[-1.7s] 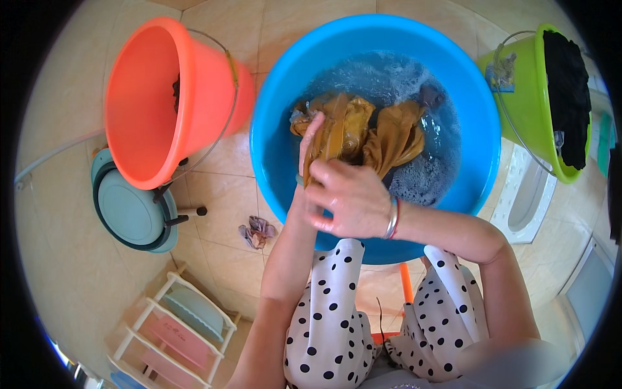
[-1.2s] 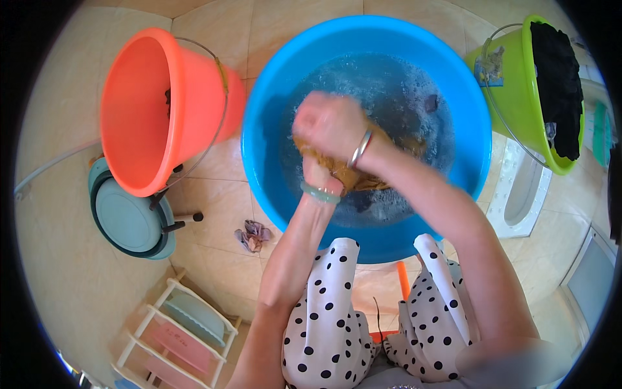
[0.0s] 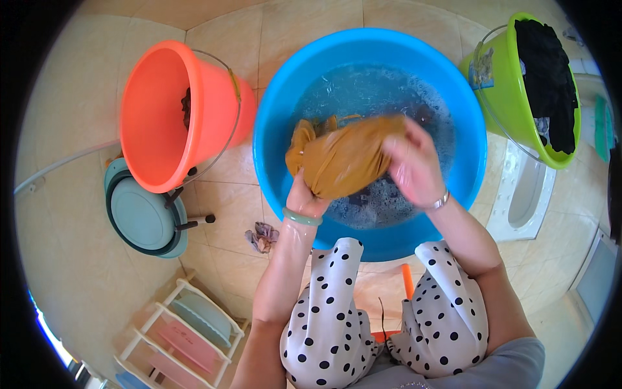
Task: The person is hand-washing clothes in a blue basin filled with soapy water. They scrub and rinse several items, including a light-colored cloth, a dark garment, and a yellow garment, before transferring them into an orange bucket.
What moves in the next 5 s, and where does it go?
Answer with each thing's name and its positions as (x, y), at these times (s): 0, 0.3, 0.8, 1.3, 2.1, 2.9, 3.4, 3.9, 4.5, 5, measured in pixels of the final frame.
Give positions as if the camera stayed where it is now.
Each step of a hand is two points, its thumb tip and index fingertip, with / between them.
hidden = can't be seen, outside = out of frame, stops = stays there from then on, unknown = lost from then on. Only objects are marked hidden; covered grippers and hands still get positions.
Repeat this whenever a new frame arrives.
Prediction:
mustard yellow garment: (345, 156) (359, 159) (356, 163) (361, 136) (372, 155) (168, 104) (183, 112) stops
dark underwear with pale lining: hidden hidden hidden hidden hidden hidden (385, 179) (347, 171) (339, 135) (350, 123)
left hand: (307, 154)/(327, 145) (342, 158)/(359, 148) (359, 155)/(359, 143) (327, 151)/(348, 144) (381, 165)/(368, 145) (138, 144)/(159, 108) (206, 148)/(212, 127) (339, 149)/(341, 133) (307, 144)/(297, 131) (325, 139)/(319, 117)
right hand: (386, 142)/(376, 121) (378, 130)/(365, 123) (360, 135)/(361, 120) (382, 106)/(392, 80) (363, 137)/(338, 137) (201, 68)/(205, 46) (378, 177)/(365, 156) (300, 209)/(311, 202) (354, 146)/(347, 118) (368, 117)/(342, 89)

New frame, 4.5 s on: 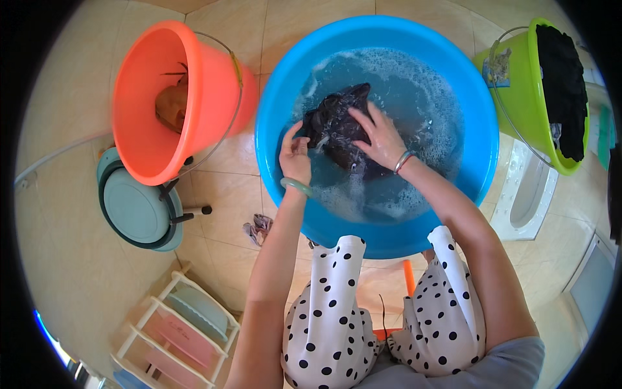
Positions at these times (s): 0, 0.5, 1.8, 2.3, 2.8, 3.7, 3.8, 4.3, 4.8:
dark underwear with pale lining: (342, 126) (355, 114) (362, 149) (351, 113) (343, 142) (345, 135) (357, 130) (350, 139) (362, 147)
left hand: (309, 136)/(298, 122) (329, 131)/(322, 108) (332, 119)/(339, 126) (341, 128)/(328, 124) (333, 107)/(337, 104) (334, 130)/(317, 113) (337, 120)/(329, 111) (325, 108)/(338, 96) (335, 121)/(344, 125)
right hand: (358, 139)/(352, 109) (379, 110)/(352, 78) (366, 110)/(369, 110) (379, 104)/(380, 95) (299, 206)/(311, 194) (387, 129)/(379, 106) (379, 125)/(375, 104) (302, 196)/(316, 188) (363, 107)/(367, 113)

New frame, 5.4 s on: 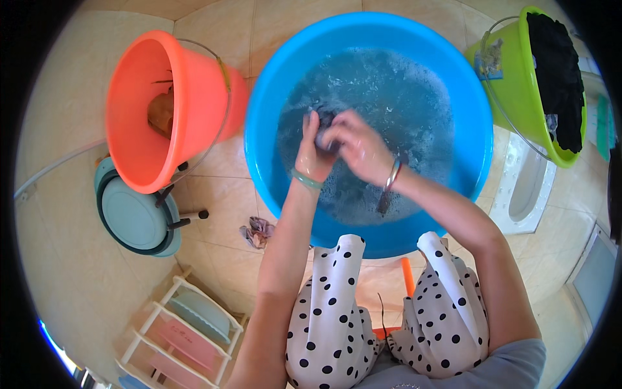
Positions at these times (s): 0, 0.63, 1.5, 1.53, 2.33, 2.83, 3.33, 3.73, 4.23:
dark underwear with pale lining: (327, 129) (316, 131) (285, 114) (287, 115) (314, 131) (305, 150) (344, 157) (321, 184) (266, 206)
gray-brown socks: hidden hidden (386, 172) (391, 166) (433, 126) (433, 125) (416, 148) stops
left hand: (307, 115)/(327, 110) (298, 126)/(319, 121) (259, 118)/(248, 92) (261, 119)/(248, 92) (277, 144)/(283, 124) (257, 166)/(261, 148) (363, 183)/(350, 169) (289, 187)/(297, 170) (214, 232)/(227, 189)
right hand: (346, 147)/(330, 142) (296, 152)/(309, 151) (394, 173)/(383, 151) (396, 170)/(385, 145) (445, 134)/(438, 125) (423, 146)/(421, 134) (379, 155)/(375, 148) (385, 152)/(386, 135) (310, 150)/(314, 119)

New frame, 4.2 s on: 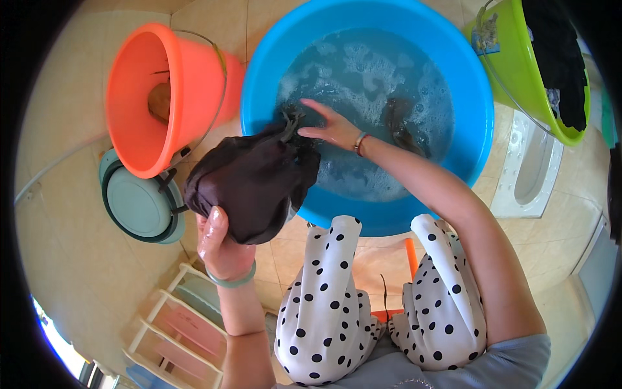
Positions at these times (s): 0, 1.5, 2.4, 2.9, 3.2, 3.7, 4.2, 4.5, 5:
dark underwear with pale lining: (253, 185) (360, 100) (328, 113) (338, 112) (314, 103) (336, 119) (358, 133) (357, 124) (358, 120)
left hand: (203, 212)/(214, 170) (304, 105)/(335, 100) (313, 78)/(333, 74) (306, 93)/(319, 89) (300, 111)/(287, 106) (317, 101)/(335, 100) (347, 111)/(368, 103) (366, 122)/(374, 112) (379, 129)/(375, 133)
right hand: (303, 132)/(306, 102) (400, 47)/(389, 57) (294, 183)/(306, 168) (336, 78)/(338, 79) (359, 97)/(352, 80) (334, 124)/(333, 94) (334, 99)/(334, 89) (360, 90)/(327, 75) (332, 83)/(319, 84)

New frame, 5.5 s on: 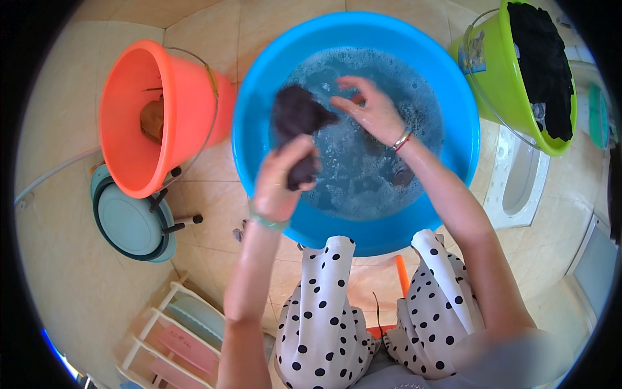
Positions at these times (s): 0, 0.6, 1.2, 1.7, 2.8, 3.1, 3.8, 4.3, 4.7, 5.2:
gray-brown socks: (389, 151) (401, 137) (376, 137) (363, 141) (346, 134) (345, 140) (345, 131) (328, 139) (332, 136) (337, 133)
left hand: (299, 141)/(304, 138) (316, 142)/(317, 131) (352, 129)/(356, 129) (339, 146)/(339, 145) (326, 137)/(325, 128) (321, 121)/(344, 124) (316, 121)/(326, 124) (310, 123)/(333, 129) (318, 131)/(322, 118) (297, 129)/(297, 125)
right hand: (338, 100)/(341, 87) (411, 123)/(417, 122) (390, 120)/(394, 110) (379, 118)/(373, 114) (378, 131)/(379, 106) (332, 176)/(328, 164) (363, 111)/(364, 110) (313, 184)/(321, 174) (308, 144)/(318, 144) (370, 142)/(375, 131)

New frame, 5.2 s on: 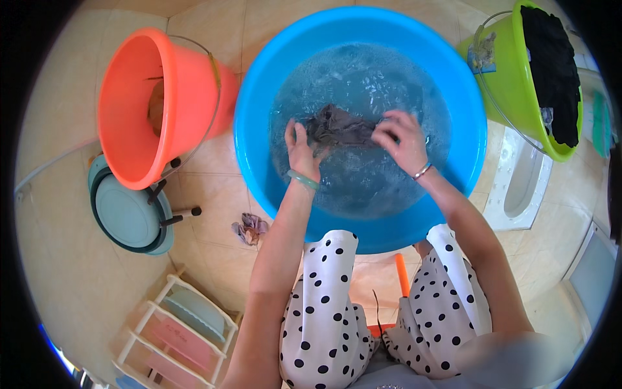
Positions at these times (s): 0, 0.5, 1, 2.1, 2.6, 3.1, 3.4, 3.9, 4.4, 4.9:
gray-brown socks: (338, 128) (317, 140) (345, 137) (334, 140) (341, 126) (329, 133) (323, 127) (337, 122) (328, 133) (337, 128)
left hand: (297, 124)/(297, 120) (303, 112)/(323, 110) (334, 124)/(345, 126) (313, 120)/(332, 118) (302, 120)/(315, 117) (316, 115)/(334, 112) (310, 119)/(326, 115) (310, 130)/(311, 120) (312, 107)/(336, 116) (306, 122)/(314, 121)
right hand: (372, 139)/(377, 128) (319, 181)/(314, 162) (340, 115)/(346, 119) (287, 182)/(305, 179) (363, 107)/(369, 104) (304, 180)/(313, 169) (300, 158)/(309, 156) (361, 121)/(364, 105) (294, 187)/(303, 178) (356, 105)/(362, 102)

